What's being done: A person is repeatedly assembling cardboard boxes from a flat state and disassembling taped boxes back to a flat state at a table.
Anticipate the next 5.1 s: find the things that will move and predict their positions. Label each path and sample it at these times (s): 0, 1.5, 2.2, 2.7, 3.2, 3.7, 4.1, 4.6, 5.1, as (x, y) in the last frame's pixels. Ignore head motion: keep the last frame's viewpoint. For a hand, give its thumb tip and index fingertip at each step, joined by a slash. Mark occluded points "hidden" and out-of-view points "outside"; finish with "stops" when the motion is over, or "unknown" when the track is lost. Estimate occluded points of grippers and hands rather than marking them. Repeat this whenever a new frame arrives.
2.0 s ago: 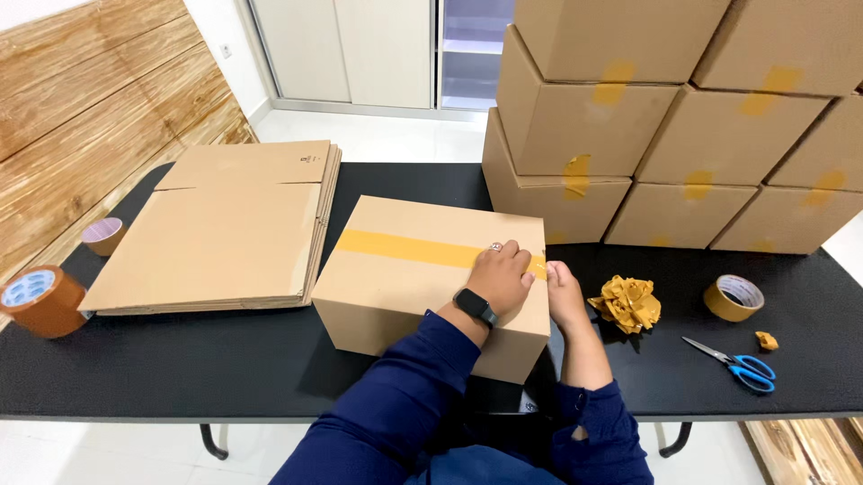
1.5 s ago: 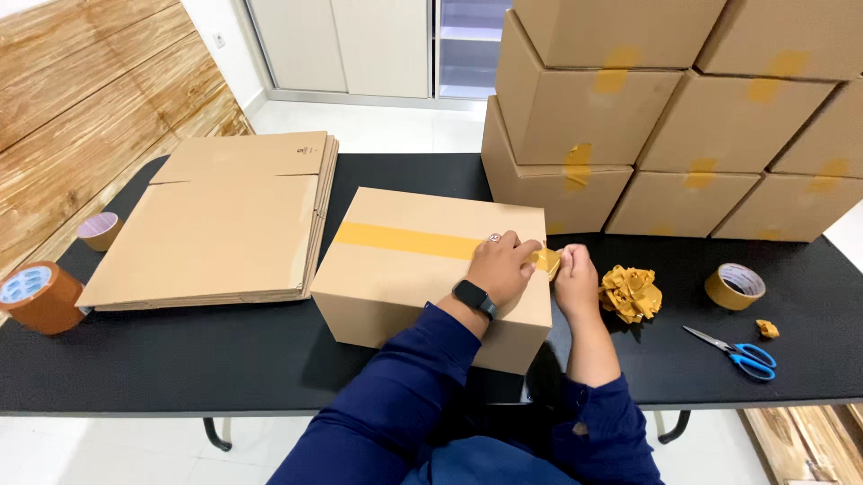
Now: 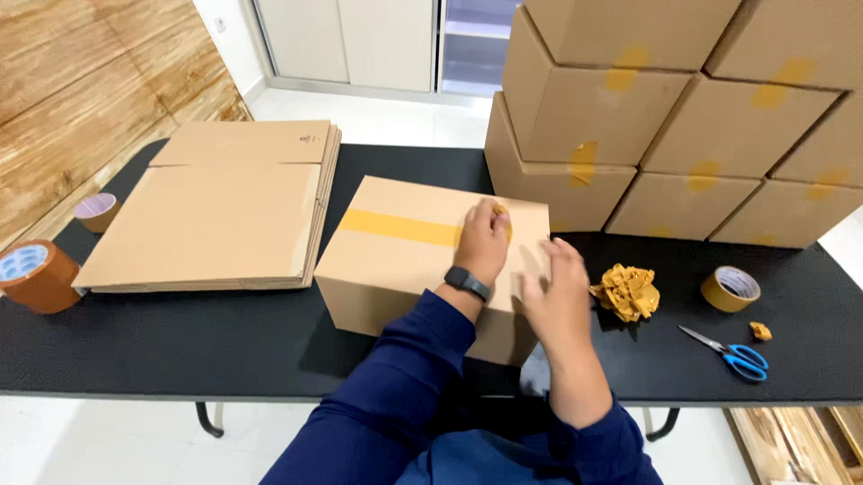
cardboard box: (434, 267) (440, 269) (454, 268) (466, 266) (505, 265) stops
strip of yellow-brown packing tape: (431, 233) (418, 227) (391, 228) (402, 235) (440, 236) (435, 232) (434, 230) (446, 239) (448, 246)
left hand: (502, 214)/(499, 213) (442, 249)/(410, 202) (375, 226)/(388, 219) (411, 264)/(399, 235) (449, 265)/(443, 230) (441, 267)/(441, 214) (438, 263)/(442, 221) (432, 248)/(440, 232) (454, 253)/(442, 212)
right hand: (525, 276)/(543, 243) (510, 275)/(517, 257) (525, 273)/(526, 253) (549, 269)/(560, 242) (484, 255)/(480, 231) (456, 265)/(442, 246) (455, 276)/(437, 245) (438, 265)/(452, 227) (475, 244)/(472, 237)

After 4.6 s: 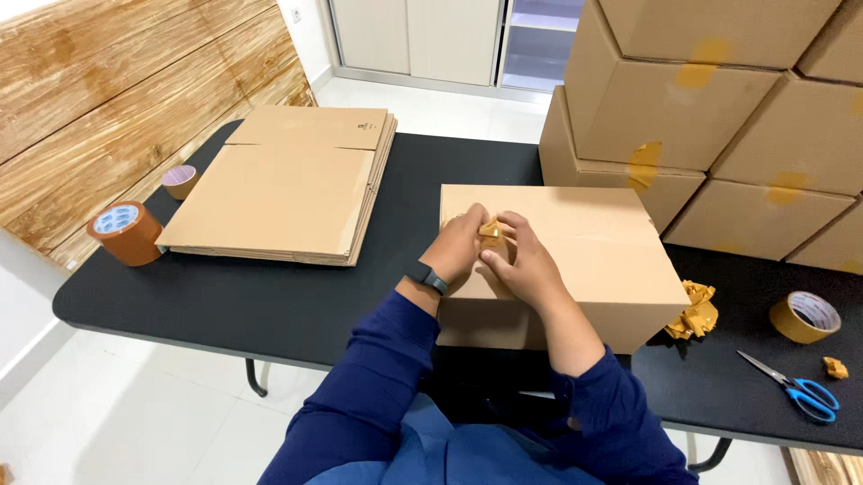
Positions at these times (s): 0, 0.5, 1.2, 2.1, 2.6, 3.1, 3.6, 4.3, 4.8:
cardboard box: (556, 264) (556, 266) (553, 262) (552, 261) (553, 261) (555, 258) (555, 258) (508, 265) (515, 264)
strip of yellow-brown packing tape: (491, 232) (492, 238) (464, 222) (461, 229) (433, 227) (442, 202) (520, 208) (725, 294) (691, 304)
left hand: (476, 239)/(486, 224) (498, 246)/(490, 204) (467, 227)/(446, 206) (466, 235)/(468, 224) (443, 205)/(437, 212) (412, 188)/(418, 187) (503, 219)/(496, 215) (490, 280)/(471, 235) (487, 278)/(472, 240)
right hand: (480, 256)/(498, 219) (520, 239)/(518, 232) (473, 239)/(473, 225) (477, 240)/(474, 235) (487, 242)/(493, 233) (470, 252)/(476, 211) (527, 207)/(536, 196) (718, 302)/(757, 278) (696, 309)/(694, 294)

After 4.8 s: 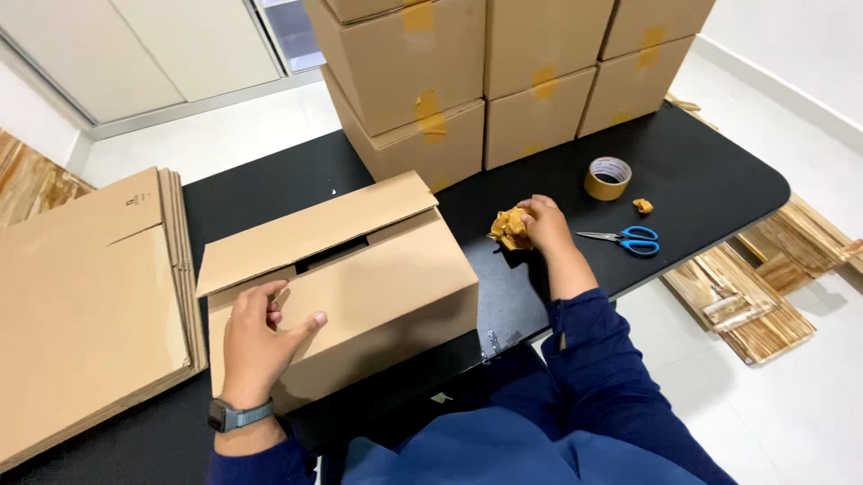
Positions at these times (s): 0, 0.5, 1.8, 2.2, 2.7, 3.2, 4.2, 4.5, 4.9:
cardboard box: (340, 287) (337, 284) (343, 288) (338, 294) (349, 304) (375, 322) (345, 299) (318, 303) (305, 309)
left hand: (320, 318)/(285, 286) (319, 314)/(282, 284) (226, 327)/(212, 300) (181, 347)/(207, 308) (133, 350)/(198, 300) (177, 314)/(186, 285) (209, 347)/(185, 332) (295, 337)/(233, 310) (389, 357)/(337, 311)
right hand: (525, 217)/(518, 206) (527, 220)/(522, 211) (413, 245)/(400, 226) (441, 238)/(413, 229) (456, 204)/(420, 219) (457, 187)/(426, 210) (448, 304)/(442, 249) (411, 329)/(414, 306) (399, 325)/(394, 312)

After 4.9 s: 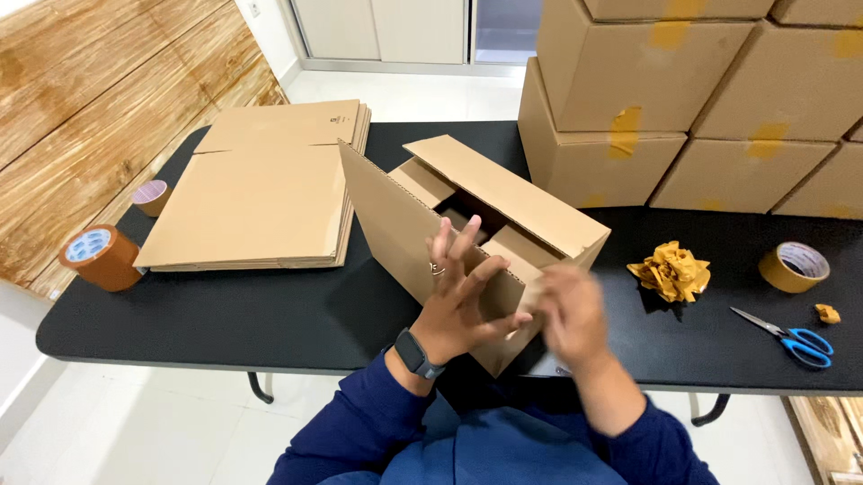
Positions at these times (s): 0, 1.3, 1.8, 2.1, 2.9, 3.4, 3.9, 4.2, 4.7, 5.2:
cardboard box: (469, 249) (476, 235) (483, 235) (472, 231) (480, 218) (495, 224) (509, 231) (511, 227) (505, 231) (498, 229)
left hand: (529, 320)/(510, 259) (522, 330)/(494, 271) (530, 329)/(506, 261) (554, 321)/(532, 253) (382, 242)/(327, 205) (458, 310)/(465, 298) (476, 280)/(492, 251) (501, 257)/(504, 243) (444, 311)/(451, 256) (357, 277)/(344, 233)
right hand: (541, 300)/(536, 289) (490, 235)/(484, 227) (587, 262)/(589, 231) (595, 238)/(602, 210) (577, 278)/(610, 254) (579, 269)/(628, 237) (528, 270)/(533, 238) (539, 278)/(546, 243) (545, 288)/(549, 246) (553, 324)/(584, 262)

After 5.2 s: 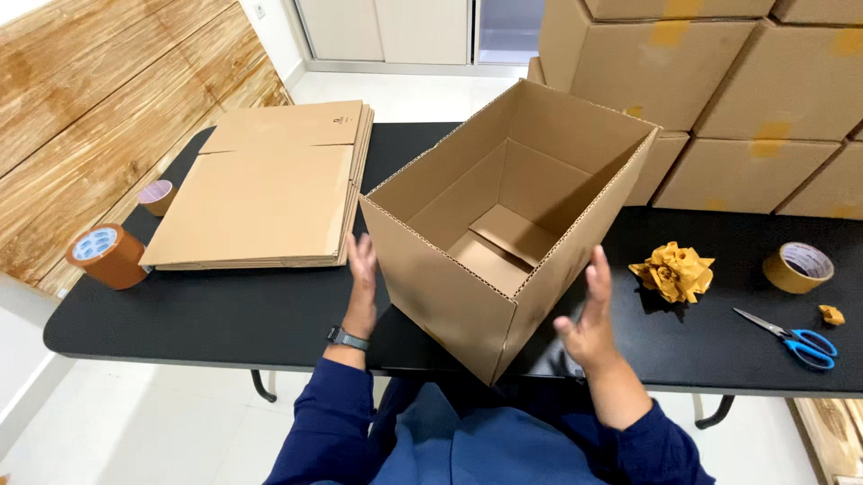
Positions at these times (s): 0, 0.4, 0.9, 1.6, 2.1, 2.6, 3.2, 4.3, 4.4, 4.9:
cardboard box: (502, 229) (504, 228) (538, 189) (532, 204) (500, 214) (503, 210) (504, 207) (501, 203) stops
strip of yellow-brown packing tape: hidden (447, 337) (511, 275) (518, 259) (458, 277) (463, 268) (464, 262) (471, 261) stops
left hand: (362, 277)/(349, 233) (385, 280)/(397, 241) (319, 265)/(380, 186) (456, 266)/(435, 215) (496, 226)/(502, 180) (455, 173)/(502, 188) (458, 173)/(506, 187) (479, 205)/(482, 192) (472, 197)/(490, 185) (467, 174)/(485, 168)
right hand: (557, 324)/(588, 262) (560, 325)/(594, 249) (699, 213)/(618, 216) (661, 235)/(672, 193) (578, 261)/(587, 206) (573, 262)/(590, 202) (574, 264)/(591, 205) (584, 241)/(596, 184) (585, 238)/(596, 184) (584, 231)/(592, 177)

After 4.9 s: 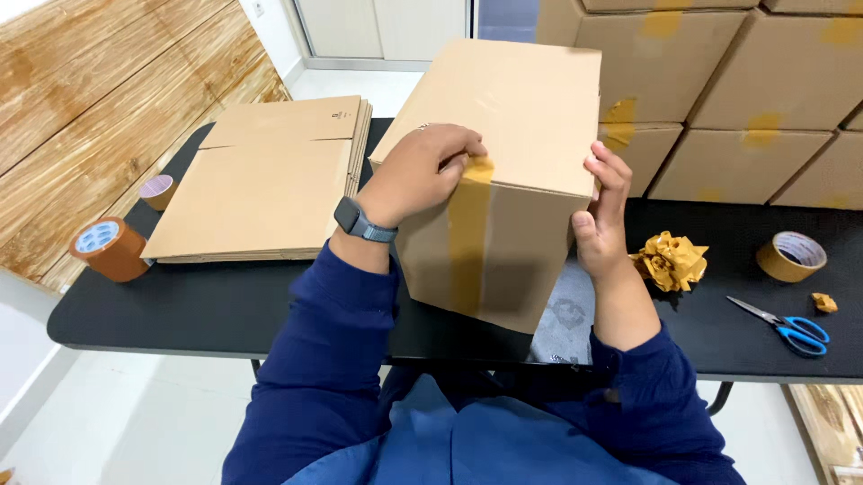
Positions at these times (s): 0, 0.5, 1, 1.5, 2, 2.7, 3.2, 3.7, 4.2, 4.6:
cardboard box: (492, 183) (487, 178) (482, 163) (472, 171) (464, 169) (464, 168) (464, 166) (463, 166) (457, 164) (431, 153)
strip of yellow-brown packing tape: (468, 238) (474, 232) (514, 181) (509, 213) (501, 239) (508, 214) (510, 220) (505, 239) (510, 250) (509, 238)
left hand: (463, 158)/(482, 153) (470, 149)/(476, 129) (520, 237)/(547, 203) (474, 185)/(463, 166) (467, 179)/(454, 170) (480, 192)/(453, 171) (483, 194)/(455, 174) (481, 193)/(453, 174) (472, 187)/(448, 172) (431, 171)/(408, 172)
right hand: (578, 214)/(586, 161) (581, 195)/(583, 144) (534, 211)/(536, 177) (520, 199)/(517, 192) (500, 264)/(507, 241) (535, 179)/(557, 183) (532, 211)/(578, 194) (506, 239)/(515, 232) (526, 264)/(529, 259) (513, 275)/(552, 239)

